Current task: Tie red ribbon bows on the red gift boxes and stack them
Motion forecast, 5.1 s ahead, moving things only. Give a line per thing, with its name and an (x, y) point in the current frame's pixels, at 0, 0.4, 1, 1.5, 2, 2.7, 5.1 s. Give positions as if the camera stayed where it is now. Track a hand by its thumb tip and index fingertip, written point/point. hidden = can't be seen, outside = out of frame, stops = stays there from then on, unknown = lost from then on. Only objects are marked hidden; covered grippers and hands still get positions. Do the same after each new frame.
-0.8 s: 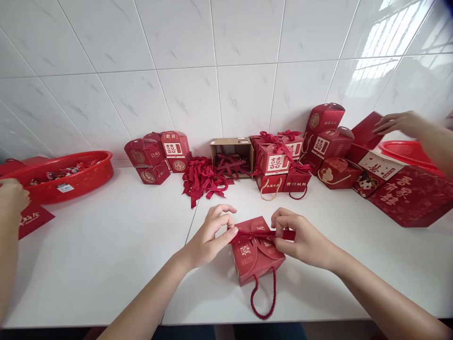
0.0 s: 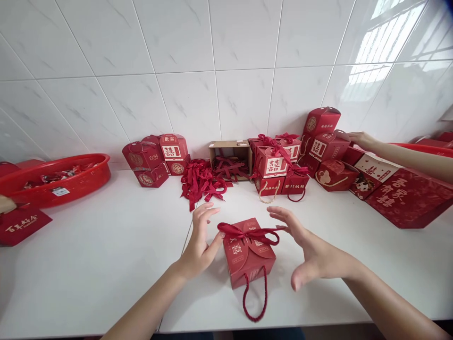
red gift box with printed lid and cord handle: (248, 252) (266, 242) (300, 161) stops
red satin ribbon: (248, 234) (265, 225) (296, 146) (299, 145) hidden hidden hidden
red hexagonal gift box with cord handle: hidden hidden (169, 169) (169, 169) (169, 169) (169, 169) (210, 182)
red satin ribbon: hidden hidden hidden hidden hidden (220, 200) (320, 184)
left hand: (221, 230)/(222, 214) (225, 234)/(224, 221) (226, 226)/(223, 221) (228, 231)/(226, 223) (210, 204)/(208, 197) (226, 206)/(227, 198) (202, 186)/(194, 169)
right hand: (284, 287)/(270, 213) (283, 263)/(276, 206) (303, 159)/(305, 147) (297, 172)/(297, 169) (342, 150)/(382, 135) (225, 191)/(225, 204) (334, 126)/(333, 131)

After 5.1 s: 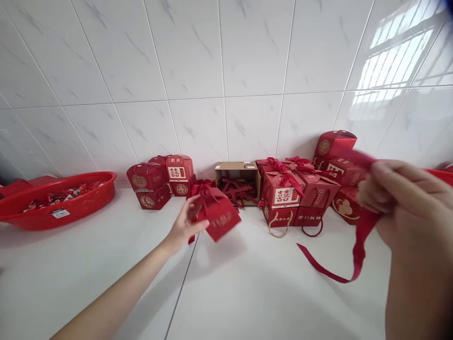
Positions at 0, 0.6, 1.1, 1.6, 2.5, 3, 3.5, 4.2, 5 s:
red hexagonal gift box with cord handle: (217, 213) (250, 274) (249, 274) (249, 278) (250, 282) (251, 284) (252, 285) (250, 287) (255, 284)
red satin ribbon: (361, 241) (340, 290) (338, 283) (341, 284) (333, 299) (324, 328) (325, 328) (310, 324) (292, 300)
left hand: (207, 219)/(199, 197) (242, 272)/(242, 254) (251, 286)/(252, 274) outside (227, 215)/(227, 215) (251, 267)/(254, 256) (252, 265)/(258, 261) (238, 257)/(239, 249) (229, 243)/(230, 240)
right hand: (373, 167)/(372, 172) (291, 227)/(297, 237) (294, 230)/(294, 238) (291, 235)/(293, 237) (279, 249)/(275, 239) (270, 255)/(263, 245) (271, 255)/(263, 245) (251, 243)/(252, 247) (253, 229)/(262, 243)

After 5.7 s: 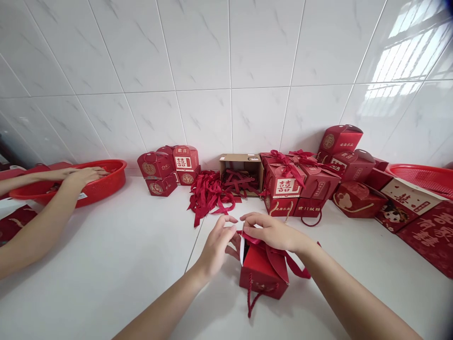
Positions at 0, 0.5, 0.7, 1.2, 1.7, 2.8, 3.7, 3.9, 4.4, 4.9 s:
red hexagonal gift box with cord handle: (263, 267) (263, 263) (263, 266) (262, 273) (267, 277) (266, 289) (267, 293) stops
red satin ribbon: (289, 262) (244, 238) (250, 242) (271, 251) (266, 258) (264, 272) (263, 265) (263, 266) (267, 266) (273, 271)
left hand: (237, 228)/(238, 228) (199, 237)/(195, 243) (221, 231)/(222, 229) (245, 242)/(240, 248) (251, 258)/(237, 262) (238, 273)/(218, 279) (216, 261)/(220, 240) (198, 242)/(210, 228) (195, 235)/(213, 231) (239, 201)/(244, 196)
right hand: (245, 228)/(247, 239) (275, 230)/(276, 234) (281, 241)/(280, 235) (293, 238)/(300, 250) (290, 249)/(302, 248) (289, 277)/(308, 282) unknown

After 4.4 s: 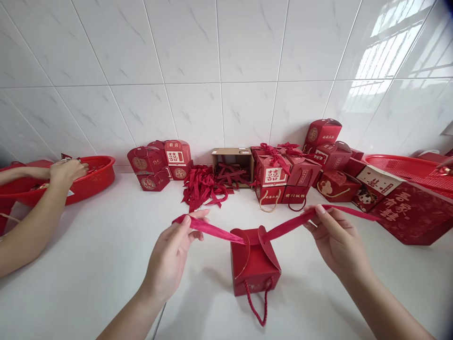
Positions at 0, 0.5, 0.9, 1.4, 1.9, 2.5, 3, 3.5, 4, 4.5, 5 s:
red hexagonal gift box with cord handle: (255, 262) (255, 262) (255, 262) (255, 262) (255, 262) (255, 262) (255, 262) (256, 263) (256, 260) (260, 271) (257, 267)
red satin ribbon: (253, 238) (257, 235) (258, 235) (259, 187) (249, 213) (251, 212) (252, 245) (251, 248) (254, 247) (258, 247) (257, 245)
left hand: (189, 216)/(205, 213) (227, 181)/(232, 178) (234, 173)/(239, 170) (256, 190)/(259, 201) (247, 208)/(256, 205) (221, 217)/(232, 195) (197, 254)/(202, 250) (241, 250)/(240, 242) (238, 247)/(227, 256) (244, 250)/(254, 257) (245, 256)/(264, 251)
right hand: (318, 208)/(315, 207) (297, 173)/(294, 178) (283, 165)/(277, 173) (263, 197)/(256, 202) (263, 210)/(249, 206) (289, 210)/(278, 205) (312, 240)/(305, 230) (264, 266)/(248, 236) (273, 246)/(279, 236) (277, 235)/(285, 250) (257, 258)/(263, 262)

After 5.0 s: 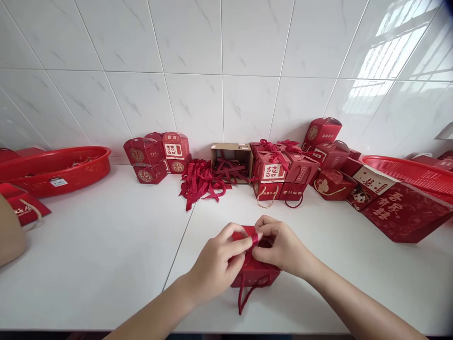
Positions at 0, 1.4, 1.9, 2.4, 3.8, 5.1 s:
red hexagonal gift box with cord handle: (253, 260) (245, 260) (239, 258) (256, 106) (257, 136) (261, 134)
red satin ribbon: (254, 239) (243, 241) (238, 240) (265, 90) (258, 125) (263, 124)
left hand: (242, 249)/(260, 244) (234, 228)/(223, 233) (221, 209)/(223, 208) (218, 212)/(219, 212) (222, 223)/(221, 217) (193, 215)/(191, 218)
right hand: (254, 251)/(259, 255) (271, 262)/(278, 270) (256, 292)/(229, 227) (261, 116)/(261, 88) (251, 136)/(261, 126) (216, 234)/(210, 219)

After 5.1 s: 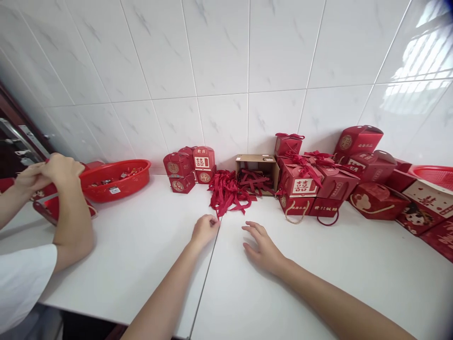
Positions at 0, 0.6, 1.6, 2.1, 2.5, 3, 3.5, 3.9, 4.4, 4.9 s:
red hexagonal gift box with gold emblem: (178, 164) (178, 164) (194, 161) (262, 226) (265, 232) (269, 233) (267, 232) (267, 231) (269, 229) (280, 232)
red satin ribbon: hidden (238, 234) (240, 225) (265, 232) (290, 239) (334, 252) (331, 255) (325, 247) (316, 244) (316, 238)
left hand: (223, 224)/(222, 227) (213, 200)/(212, 201) (202, 174)/(180, 157) (261, 243)/(247, 212) (260, 250)/(250, 208) (271, 221)/(269, 215) (273, 218)/(274, 219) (273, 209)/(272, 214) (269, 218)/(266, 210) (267, 214)/(270, 207)
right hand: (247, 246)/(241, 230) (243, 243)/(243, 255) (249, 226)/(249, 237) unknown

